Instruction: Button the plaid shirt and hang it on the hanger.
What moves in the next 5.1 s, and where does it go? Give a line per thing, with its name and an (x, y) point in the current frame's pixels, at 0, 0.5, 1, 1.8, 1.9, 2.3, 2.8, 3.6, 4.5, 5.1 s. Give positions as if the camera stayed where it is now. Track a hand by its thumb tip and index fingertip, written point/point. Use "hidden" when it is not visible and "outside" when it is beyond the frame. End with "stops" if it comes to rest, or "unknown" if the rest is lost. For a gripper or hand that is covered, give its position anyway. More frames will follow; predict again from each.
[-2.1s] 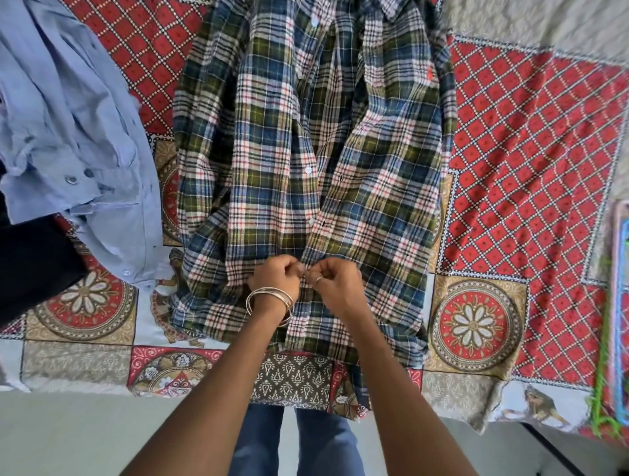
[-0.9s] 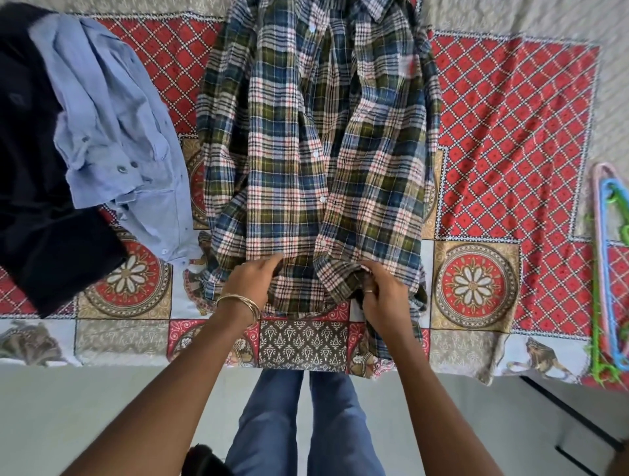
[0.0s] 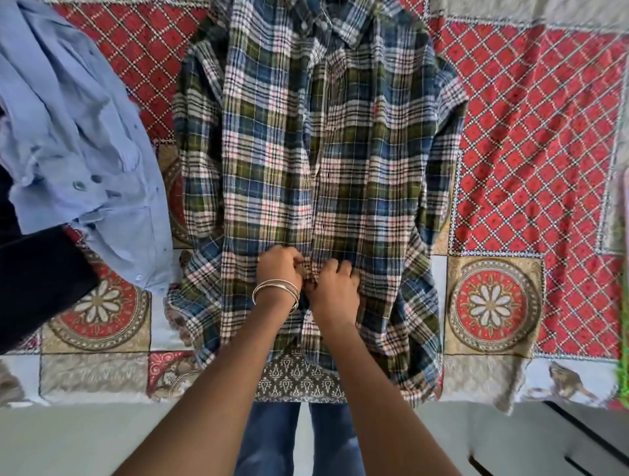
left hand: (294, 264)/(297, 256) (309, 266)/(308, 270) (321, 261)/(310, 265) (300, 217)/(311, 209) (299, 211)/(303, 205) (309, 218)/(307, 219) (317, 218)/(313, 216) (320, 210)/(316, 214) (228, 196)/(230, 189) (228, 172)/(233, 179)
right hand: (318, 282)/(332, 263) (317, 271)/(321, 265) (313, 273)/(317, 276) (322, 229)/(327, 226) (316, 230)/(326, 221) (327, 221)/(332, 219) (328, 217)/(329, 215) (321, 221)/(319, 225) (392, 206)/(407, 202) (411, 185)/(425, 192)

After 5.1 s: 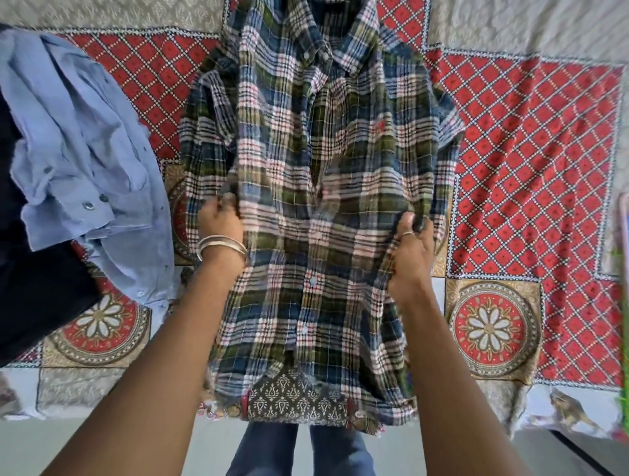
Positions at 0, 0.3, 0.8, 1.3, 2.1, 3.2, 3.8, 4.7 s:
green and blue plaid shirt: (316, 208) (313, 233) (311, 244) (313, 243) (311, 241) (311, 242) (314, 242) (311, 236)
left hand: (225, 192)/(230, 198) (175, 264)/(168, 268) (297, 264)/(308, 256) (304, 257)/(302, 259) (312, 251)/(310, 253) (312, 246)/(311, 259) (309, 214)/(306, 211) (308, 212)/(307, 213)
right hand: (408, 211)/(423, 216) (388, 269)/(428, 266) (333, 272)/(351, 262) (327, 265)/(355, 267) (321, 258)/(320, 256) (317, 264)/(319, 258) (341, 222)/(355, 210) (336, 208)/(346, 223)

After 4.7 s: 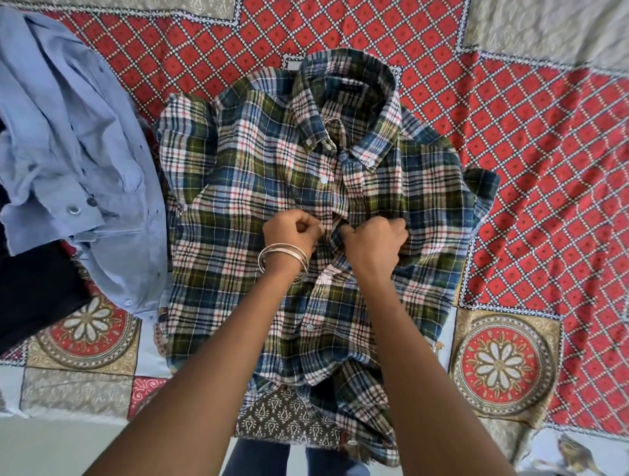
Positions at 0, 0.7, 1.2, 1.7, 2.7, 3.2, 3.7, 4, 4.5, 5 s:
green and blue plaid shirt: (319, 253) (318, 258) (317, 260) (315, 260) (313, 264) (312, 265) (312, 261) (312, 262) (313, 269) (303, 312)
left hand: (318, 227)/(317, 228) (327, 225)/(328, 220) (321, 231)/(314, 215) (318, 232)/(310, 209) (335, 227)/(325, 213) (333, 217)/(324, 195) (325, 222)/(323, 209) (230, 188)/(202, 179) (201, 185)/(208, 193) (222, 269)/(246, 230)
right hand: (348, 224)/(359, 241) (342, 217)/(340, 223) (334, 233)/(336, 226) (314, 242)/(338, 219) (346, 229)/(349, 228) (337, 237)/(339, 228) (344, 232)/(335, 221) (421, 232)/(455, 229) (431, 231)/(425, 238) (410, 331)/(427, 292)

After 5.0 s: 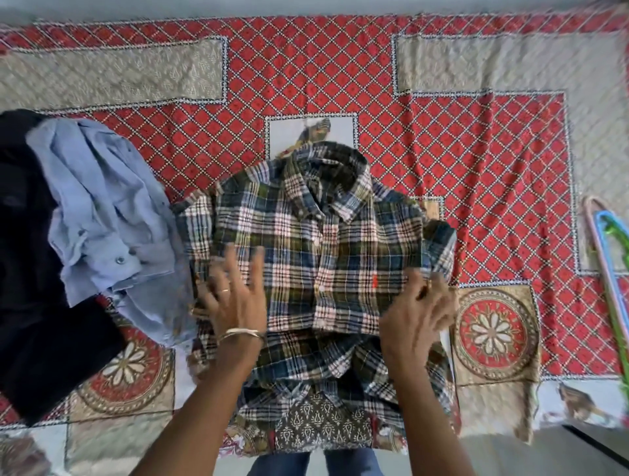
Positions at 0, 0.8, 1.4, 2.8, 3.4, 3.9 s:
green and blue plaid shirt: (320, 294) (320, 294) (320, 294) (320, 294) (299, 262) (294, 251)
blue plastic hanger: (615, 280) (615, 280) (625, 295) (333, 149) (316, 125) (292, 121)
left hand: (243, 289)/(258, 253) (415, 276)/(417, 271) (580, 295)/(581, 291) (236, 140)/(236, 145) (266, 147)/(264, 153) (246, 134)/(252, 135)
right hand: (405, 311)/(412, 277) (524, 309)/(518, 308) outside (356, 136)/(349, 130) (347, 116)/(338, 110) (332, 124)/(323, 117)

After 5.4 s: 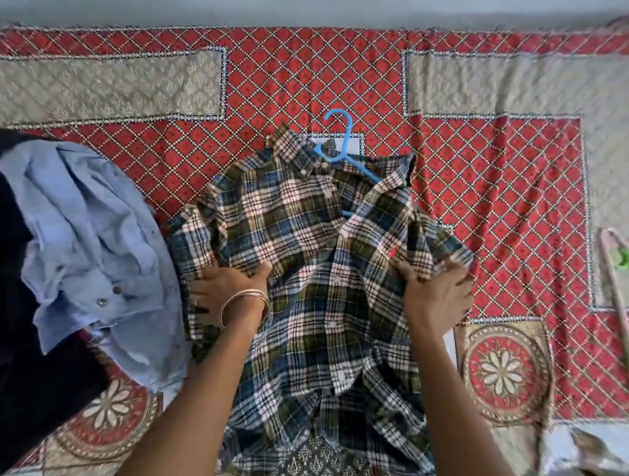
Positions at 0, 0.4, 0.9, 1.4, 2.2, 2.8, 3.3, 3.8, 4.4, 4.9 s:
green and blue plaid shirt: (324, 304) (322, 299) (309, 330) (305, 337) (318, 316) stops
blue plastic hanger: (332, 179) (333, 181) (321, 209) (321, 214) (320, 198) stops
left hand: (266, 265)/(210, 280) (236, 237)/(236, 239) (208, 290)/(189, 281) (298, 278)/(264, 226) (281, 250)/(284, 235) (283, 253)/(282, 248) (302, 253)/(294, 253) (314, 237)/(310, 238) (310, 238)/(308, 238) (315, 232)/(309, 235)
right hand: (404, 265)/(445, 275) (428, 259)/(425, 261) (403, 321)/(415, 311) (341, 200)/(347, 198) (334, 190)/(355, 178) (312, 270)/(331, 266) (316, 254)/(317, 256) (325, 244)/(327, 241) (329, 249)/(326, 250) (332, 249)/(328, 238)

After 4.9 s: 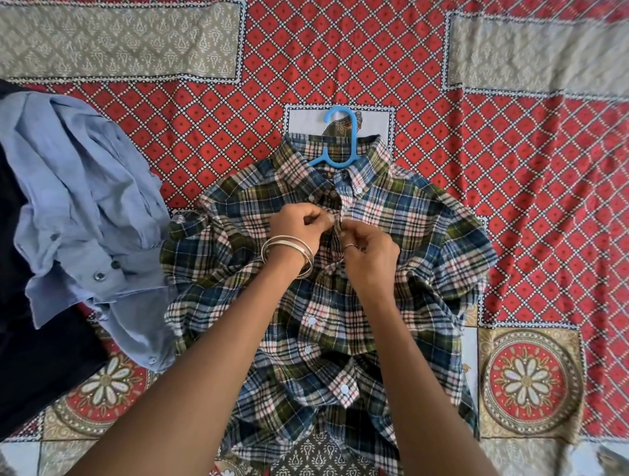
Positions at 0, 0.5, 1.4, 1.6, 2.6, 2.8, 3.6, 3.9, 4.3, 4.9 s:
blue plastic hanger: (337, 177) (337, 177) (337, 177) (337, 177) (337, 177) (337, 177) (337, 177) (343, 174) (343, 172) (355, 150)
left hand: (332, 212)/(325, 215) (339, 210)/(329, 219) (329, 176)/(331, 171) (336, 153)/(327, 155) (361, 168)/(347, 166) (352, 167)/(347, 164) (336, 180)/(333, 148) (265, 211)/(233, 170) (227, 209)/(218, 192) (269, 186)/(232, 138)
right hand: (350, 232)/(346, 220) (337, 224)/(338, 230) (360, 184)/(353, 173) (378, 188)/(361, 183) (361, 170)/(352, 163) (364, 173)/(358, 166) (355, 189)/(354, 168) (347, 143)/(355, 127) (337, 153)/(354, 155) (369, 117)/(388, 104)

